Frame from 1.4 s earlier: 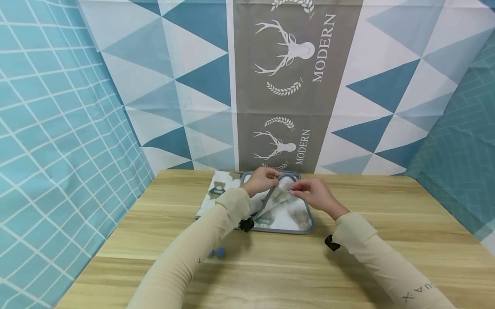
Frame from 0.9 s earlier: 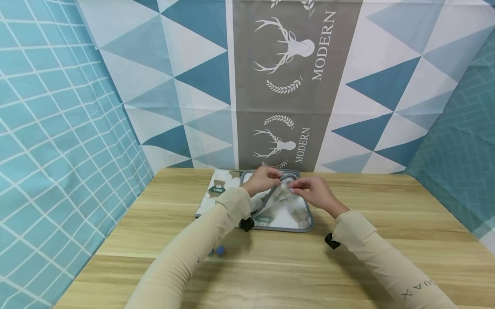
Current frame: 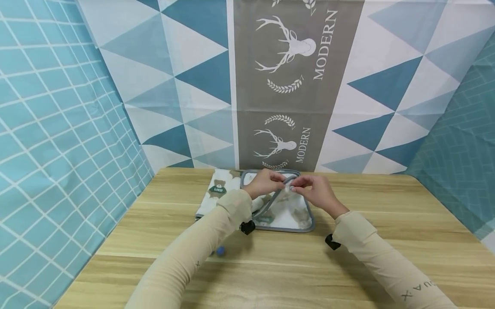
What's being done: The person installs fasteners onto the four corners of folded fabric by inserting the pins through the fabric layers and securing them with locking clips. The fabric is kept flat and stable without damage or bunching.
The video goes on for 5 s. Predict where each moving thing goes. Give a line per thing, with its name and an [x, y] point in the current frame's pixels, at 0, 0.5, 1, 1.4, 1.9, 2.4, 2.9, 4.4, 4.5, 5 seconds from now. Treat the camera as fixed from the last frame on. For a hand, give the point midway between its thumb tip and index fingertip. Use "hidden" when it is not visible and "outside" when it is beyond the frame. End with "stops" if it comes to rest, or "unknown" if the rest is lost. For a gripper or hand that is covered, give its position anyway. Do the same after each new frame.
round blue locking clip: [220, 251] [220, 251] [220, 251] [221, 249] [233, 228] [269, 189] [284, 183] [288, 185] stops
left hand: [283, 185] [285, 189] [235, 234] [217, 254] [231, 231] [266, 192] [283, 184] [286, 186] stops

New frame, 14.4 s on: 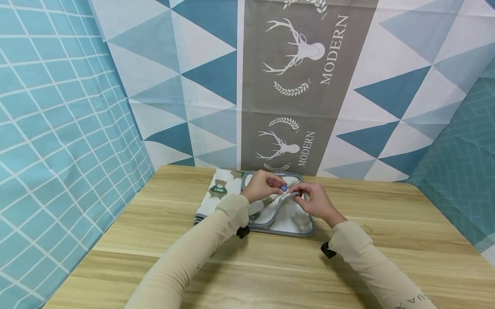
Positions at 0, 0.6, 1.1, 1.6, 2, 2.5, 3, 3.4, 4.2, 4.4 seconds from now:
small pale fastener pin: hidden hidden hidden hidden [266, 170] [253, 179] stops
left hand: [281, 190] [284, 190] [285, 188] [284, 182] [256, 166] [237, 168] [288, 187] [299, 232] [303, 231] [303, 229]
right hand: [286, 197] [286, 196] [289, 191] [288, 188] [297, 184] [301, 186] [306, 187] [320, 189] [363, 223] [365, 229]

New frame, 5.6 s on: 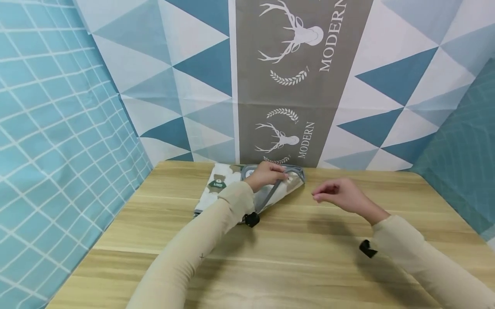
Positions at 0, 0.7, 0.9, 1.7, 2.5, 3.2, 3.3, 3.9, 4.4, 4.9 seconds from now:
folded white bear-print cloth with gray trim: [258, 195] [259, 195] [259, 195] [258, 196] [259, 197] [254, 196] [254, 191] [247, 194] [247, 196] [250, 201]
round blue locking clip: [208, 249] [208, 249] [208, 249] [208, 249] [208, 249] [208, 249] [208, 249] [208, 249] [209, 246] [255, 192]
small pale fastener pin: [312, 196] [294, 184] [293, 183] [292, 181] hidden hidden hidden hidden hidden hidden
left hand: [286, 175] [284, 174] [284, 174] [286, 175] [290, 177] [277, 197] [262, 208] [209, 255] [208, 254] [254, 194]
right hand: [312, 199] [291, 186] [291, 185] [291, 183] [291, 178] [296, 185] stops

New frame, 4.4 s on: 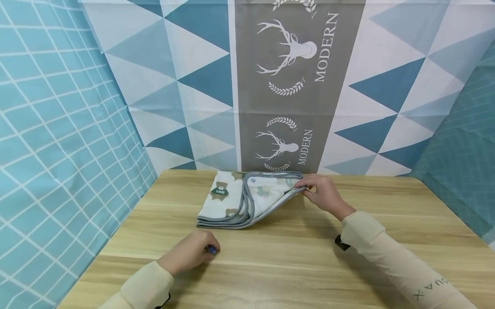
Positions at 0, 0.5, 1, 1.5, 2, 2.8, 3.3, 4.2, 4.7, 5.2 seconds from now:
folded white bear-print cloth with gray trim: [247, 200] [252, 205] [258, 205] [259, 205] [259, 205] [260, 205] [261, 206] [251, 201] stops
round blue locking clip: [212, 250] [256, 196] [286, 182] [287, 182] [288, 182] [288, 182] [289, 184] [294, 187] [295, 192] [303, 209]
left hand: [211, 257] [254, 199] [284, 182] [285, 181] [285, 181] [286, 182] [288, 184] [233, 191] [210, 215] [210, 216]
right hand: [294, 190] [295, 190] [291, 190] [291, 189] [289, 189] [290, 190] [290, 192] [295, 195] [297, 198] [304, 215]

